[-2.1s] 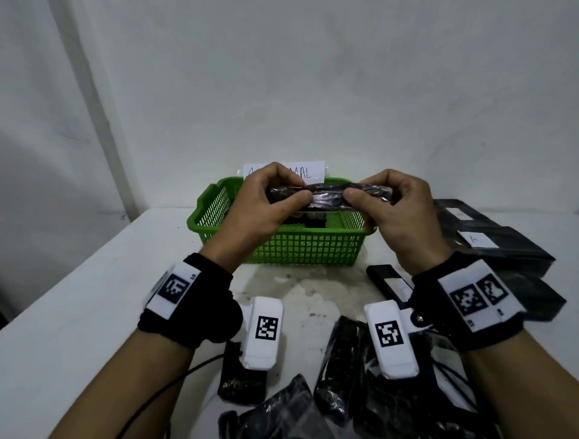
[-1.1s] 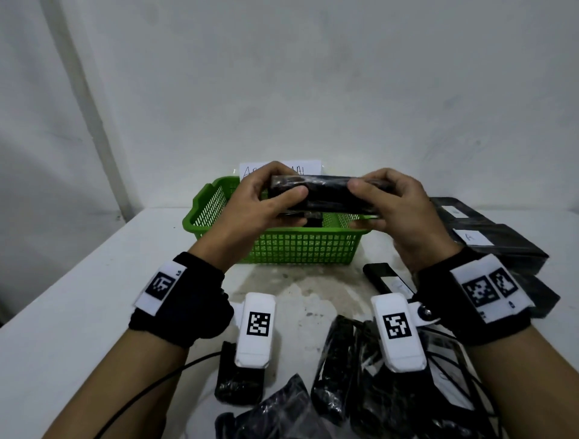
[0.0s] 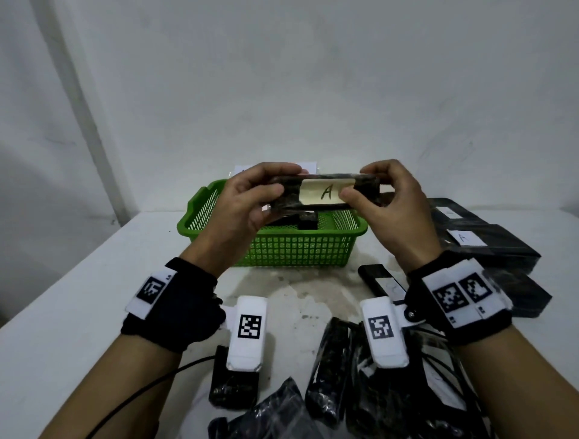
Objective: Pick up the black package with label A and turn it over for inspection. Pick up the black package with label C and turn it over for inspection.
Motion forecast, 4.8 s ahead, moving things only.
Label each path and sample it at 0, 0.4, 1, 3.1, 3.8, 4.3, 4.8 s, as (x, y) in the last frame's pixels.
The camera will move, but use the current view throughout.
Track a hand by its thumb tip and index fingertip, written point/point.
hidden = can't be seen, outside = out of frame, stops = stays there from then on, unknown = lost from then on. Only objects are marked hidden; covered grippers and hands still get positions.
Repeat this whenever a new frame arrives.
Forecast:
slim black package with yellowish A label: (326, 192) (323, 195) (338, 182) (314, 170) (323, 202) (329, 221) (329, 221)
left hand: (282, 191)/(297, 174) (309, 184)/(313, 177) (300, 165)/(320, 176) (283, 181)/(291, 185) (283, 208)/(287, 216) (306, 188)/(308, 199) (393, 293)/(379, 301)
right hand: (343, 189)/(360, 173) (314, 210)/(316, 171) (348, 186)/(347, 177) (297, 165)/(317, 164) unknown

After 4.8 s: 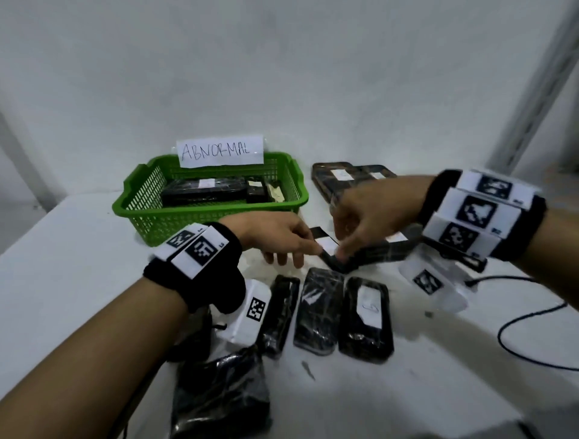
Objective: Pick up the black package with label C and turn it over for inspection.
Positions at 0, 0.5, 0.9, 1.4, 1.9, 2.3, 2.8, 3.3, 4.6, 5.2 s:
black package with white C label: (366, 318) (370, 287) (314, 160) (259, 168) (252, 165) (253, 151) (247, 165) (248, 171) (266, 165) (270, 158)
left hand: (325, 248)/(315, 258) (338, 267)/(326, 251) (298, 160)/(292, 143) (240, 169)/(234, 149) (235, 154)/(231, 157) (221, 139)/(224, 136) (232, 170)/(217, 144) (232, 169)/(237, 153) (235, 158)/(250, 138) (252, 194)/(252, 163)
right hand: (331, 259)/(344, 244) (350, 289)/(352, 267) (317, 154)/(324, 140) (254, 168)/(267, 151) (258, 149)/(260, 156) (255, 158)/(264, 129) (253, 165)/(256, 154) (254, 165)/(261, 165) (259, 172)/(268, 131) (263, 155)/(281, 121)

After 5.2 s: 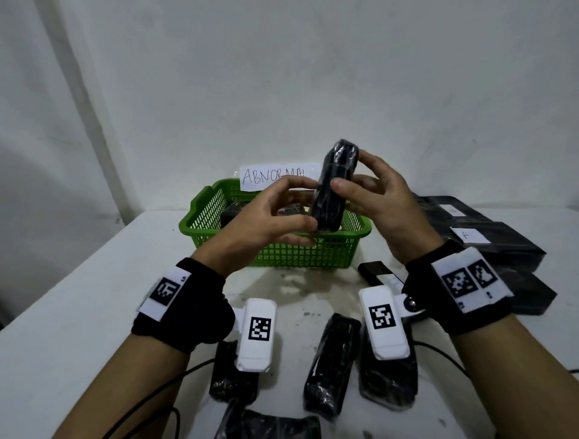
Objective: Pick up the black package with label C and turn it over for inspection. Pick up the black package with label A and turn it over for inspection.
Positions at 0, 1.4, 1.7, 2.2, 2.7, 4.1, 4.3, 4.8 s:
black package with white C label: (335, 185) (318, 191) (319, 197) (317, 202) (357, 177) (552, 284) stops
black package with white barcode A label: (388, 371) (388, 371) (388, 371) (388, 371) (388, 371) (388, 371) (388, 371) (369, 296)
left hand: (315, 222)/(317, 189) (315, 205)/(307, 175) (316, 229)/(305, 176) (314, 232)/(313, 183) (336, 175)/(345, 157) (512, 265)/(505, 251) (457, 257)/(444, 264) (365, 237)/(355, 252)
right hand: (332, 180)/(350, 147) (324, 180)/(330, 156) (320, 202)/(338, 155) (326, 182)/(334, 180) (357, 191)/(364, 165) (559, 253)/(573, 255) (470, 271)/(482, 266) (379, 293)/(386, 274)

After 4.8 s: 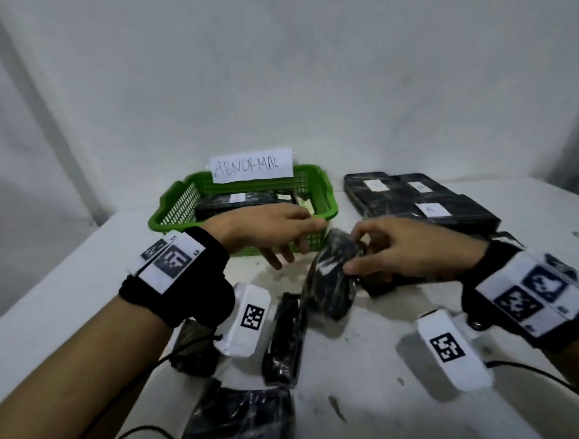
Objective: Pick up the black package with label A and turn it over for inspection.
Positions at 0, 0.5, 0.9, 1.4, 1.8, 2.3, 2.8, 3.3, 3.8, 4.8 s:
black package with white barcode A label: (331, 274) (266, 162) (254, 175) (257, 170) (259, 176) (266, 178) (270, 183) (261, 175) (262, 178) (265, 170)
left hand: (325, 219)/(319, 234) (251, 171)/(245, 135) (244, 174)/(243, 158) (250, 162)/(250, 151) (245, 168)/(242, 161) (248, 159)/(253, 159) (262, 185)/(250, 161) (250, 169)/(245, 159) (258, 176)/(249, 148) (259, 173)/(258, 150)
right hand: (339, 271)/(347, 253) (283, 161)/(300, 143) (261, 177)/(273, 160) (264, 175)/(275, 151) (273, 161)/(274, 170) (274, 177)/(278, 156) (275, 180)/(280, 162) (271, 166)/(279, 151) (273, 179)/(281, 160) (286, 157)/(290, 152)

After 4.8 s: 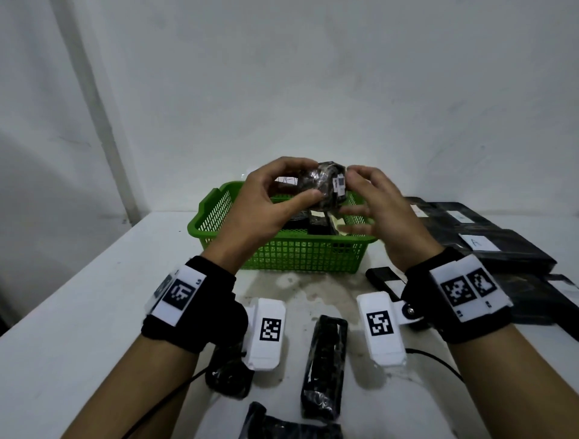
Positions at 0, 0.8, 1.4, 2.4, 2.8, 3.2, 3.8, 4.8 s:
black package with white barcode A label: (323, 186) (326, 184) (335, 197) (332, 186) (341, 192) (338, 199) (325, 188) (293, 188)
left hand: (316, 189)/(316, 166) (319, 205)/(311, 173) (322, 210)/(320, 172) (320, 200)/(320, 174) (326, 204)/(325, 172) (325, 221)/(329, 182) (305, 185)/(310, 159) (266, 158)/(275, 180)
right hand: (342, 175)/(343, 171) (333, 181)/(350, 146) (349, 170)/(337, 172) (346, 181)/(330, 172) (348, 183)/(344, 167) (343, 182)/(353, 178) (333, 196)/(346, 168) (300, 197)/(292, 158)

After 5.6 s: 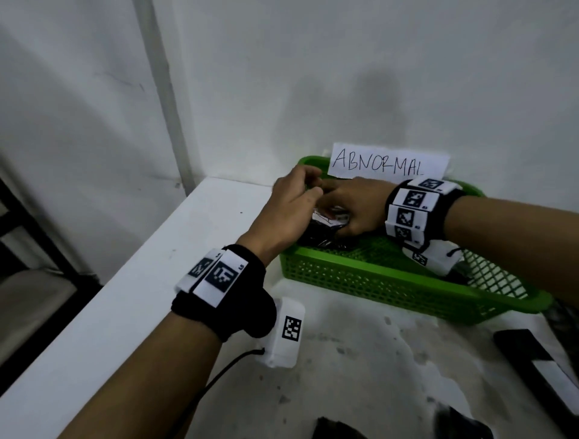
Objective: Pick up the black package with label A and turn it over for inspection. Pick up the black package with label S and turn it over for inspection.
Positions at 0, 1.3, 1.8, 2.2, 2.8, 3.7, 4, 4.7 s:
black package with white barcode A label: (327, 223) (342, 233) (342, 233) hidden hidden hidden hidden hidden
small black package with yellowish S label: (337, 430) (368, 394) (468, 262) (466, 259) (523, 248) (503, 247) (511, 249) (511, 260)
left hand: (314, 186)/(319, 171) (382, 420)/(382, 373) (495, 311)/(492, 247) (472, 275)/(473, 238) (565, 260)/(551, 224) (519, 271)/(523, 244) (520, 272)/(536, 237) (529, 289)/(541, 261)
right hand: (333, 238)/(327, 218) outside/(442, 423) (475, 275)/(468, 254) (484, 272)/(490, 257) (563, 252)/(567, 239) (546, 258)/(551, 235) (543, 271)/(574, 258) (535, 274)/(570, 254)

